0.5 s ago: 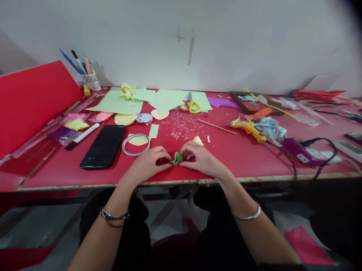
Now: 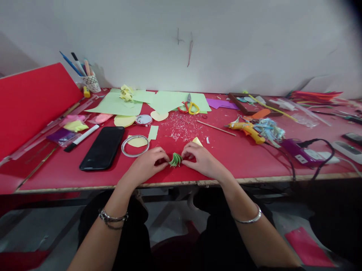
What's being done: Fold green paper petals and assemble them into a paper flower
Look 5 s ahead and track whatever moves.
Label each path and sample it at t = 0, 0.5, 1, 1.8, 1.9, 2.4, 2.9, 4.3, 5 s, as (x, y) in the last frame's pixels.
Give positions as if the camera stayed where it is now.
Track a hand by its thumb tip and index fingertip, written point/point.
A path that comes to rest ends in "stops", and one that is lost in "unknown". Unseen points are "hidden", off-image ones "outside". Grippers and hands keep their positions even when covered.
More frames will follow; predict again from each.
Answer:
green fringed paper piece: (175, 160) (177, 158) (179, 154) (216, 133) (216, 133) (210, 131) (208, 133) (181, 151) (176, 154)
small yellow paper cone: (197, 142) (197, 142) (197, 142) (201, 147) (199, 146) (200, 147) hidden (176, 152) (174, 154)
left hand: (167, 163)/(169, 163) (132, 136)/(136, 134) (138, 140)/(140, 138) (204, 144)/(197, 142) (203, 147)/(197, 142) (199, 150)/(190, 144) unknown
right hand: (183, 161)/(183, 160) (171, 160)/(174, 147) (175, 158)/(174, 153) (220, 132)/(218, 128) (218, 134)/(217, 128) (214, 132)/(212, 131) (211, 133)/(210, 132) (183, 154)/(181, 155) (181, 157)/(178, 160)

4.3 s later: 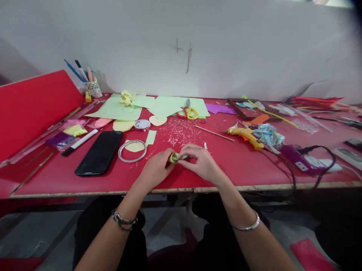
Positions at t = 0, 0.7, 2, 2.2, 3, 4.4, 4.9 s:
green fringed paper piece: (177, 157) (172, 160) (171, 162) (171, 163) (175, 166) (175, 160) (175, 159)
small yellow paper cone: (172, 158) (170, 160) (167, 162) (167, 163) (171, 166) (172, 160) (171, 157)
left hand: (174, 163)/(175, 161) (176, 166)/(178, 162) (179, 167)/(180, 149) (177, 166)/(181, 148) (178, 173)/(184, 149) (178, 167)/(179, 144) (179, 166)/(178, 142)
right hand: (180, 160)/(177, 161) (177, 163)/(174, 166) (173, 160)/(175, 161) (174, 160)/(177, 163) (178, 164)/(179, 168) (180, 160)/(181, 163) (180, 158)/(180, 160)

